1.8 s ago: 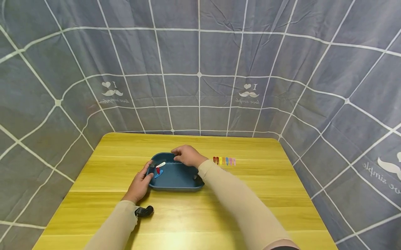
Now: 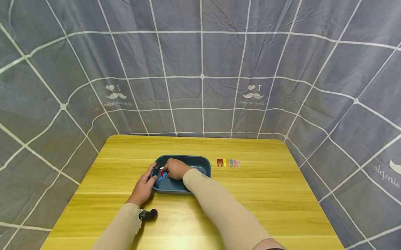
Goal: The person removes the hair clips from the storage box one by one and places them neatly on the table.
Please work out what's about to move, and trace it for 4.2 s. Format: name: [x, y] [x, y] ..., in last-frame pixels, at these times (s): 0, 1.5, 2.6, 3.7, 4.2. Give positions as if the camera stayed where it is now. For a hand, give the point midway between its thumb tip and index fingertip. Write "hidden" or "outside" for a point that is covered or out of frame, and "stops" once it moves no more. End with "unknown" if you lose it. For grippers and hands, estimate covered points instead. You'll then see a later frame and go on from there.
white hair clip: [162, 168] [164, 170] [174, 159] [198, 146] [223, 143]
right hand: [163, 174] [165, 173] [171, 162] [193, 145] [218, 142]

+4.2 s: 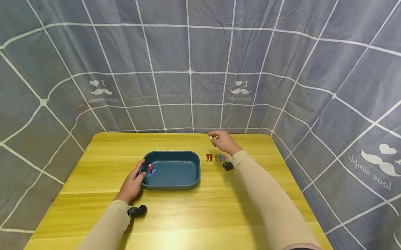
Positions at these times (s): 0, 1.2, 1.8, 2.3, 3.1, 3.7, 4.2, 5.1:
white hair clip: [212, 138] [232, 151] [232, 155] stops
right hand: [207, 137] [230, 150] [229, 154] [228, 155] [228, 156] [228, 156] [229, 155] [230, 151]

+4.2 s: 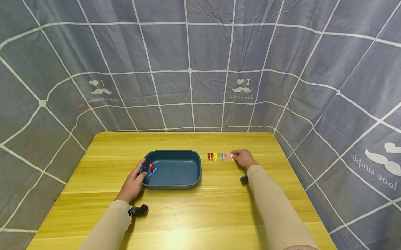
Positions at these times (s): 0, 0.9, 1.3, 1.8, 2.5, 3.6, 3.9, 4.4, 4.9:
right hand: [230, 155] [231, 151] [213, 139] [187, 140] [160, 151] [149, 168] [150, 171] stops

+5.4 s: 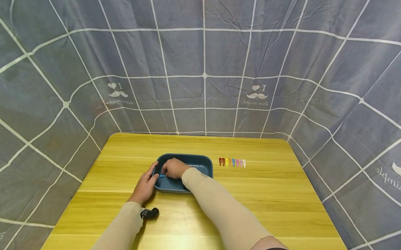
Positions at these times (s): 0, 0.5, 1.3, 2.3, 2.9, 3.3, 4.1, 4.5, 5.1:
red hair clip: [165, 172] [166, 171] [165, 171] [169, 163] [182, 151] [195, 145] [228, 143] [243, 150] [249, 157]
right hand: [162, 176] [163, 175] [163, 172] [167, 164] [178, 155] [190, 147] [225, 142] [240, 149] [247, 158]

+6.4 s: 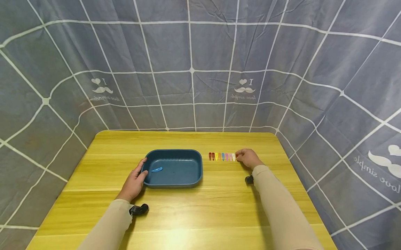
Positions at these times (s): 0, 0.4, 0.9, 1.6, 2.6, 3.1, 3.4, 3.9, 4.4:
right hand: [234, 156] [235, 156] [235, 157] [235, 156] [236, 155] [219, 141] [202, 140] [181, 145] [165, 153]

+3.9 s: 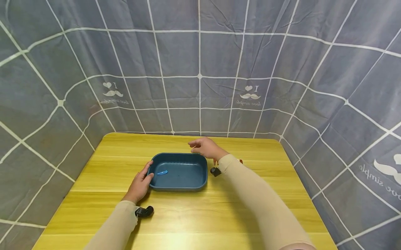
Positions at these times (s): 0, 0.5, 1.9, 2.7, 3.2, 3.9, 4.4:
blue hair clip: [162, 173] [162, 173] [162, 173] [162, 174] [162, 174] [166, 168] [171, 159]
right hand: [187, 148] [171, 155] [160, 174] [159, 175] [160, 175] [161, 169] [168, 161]

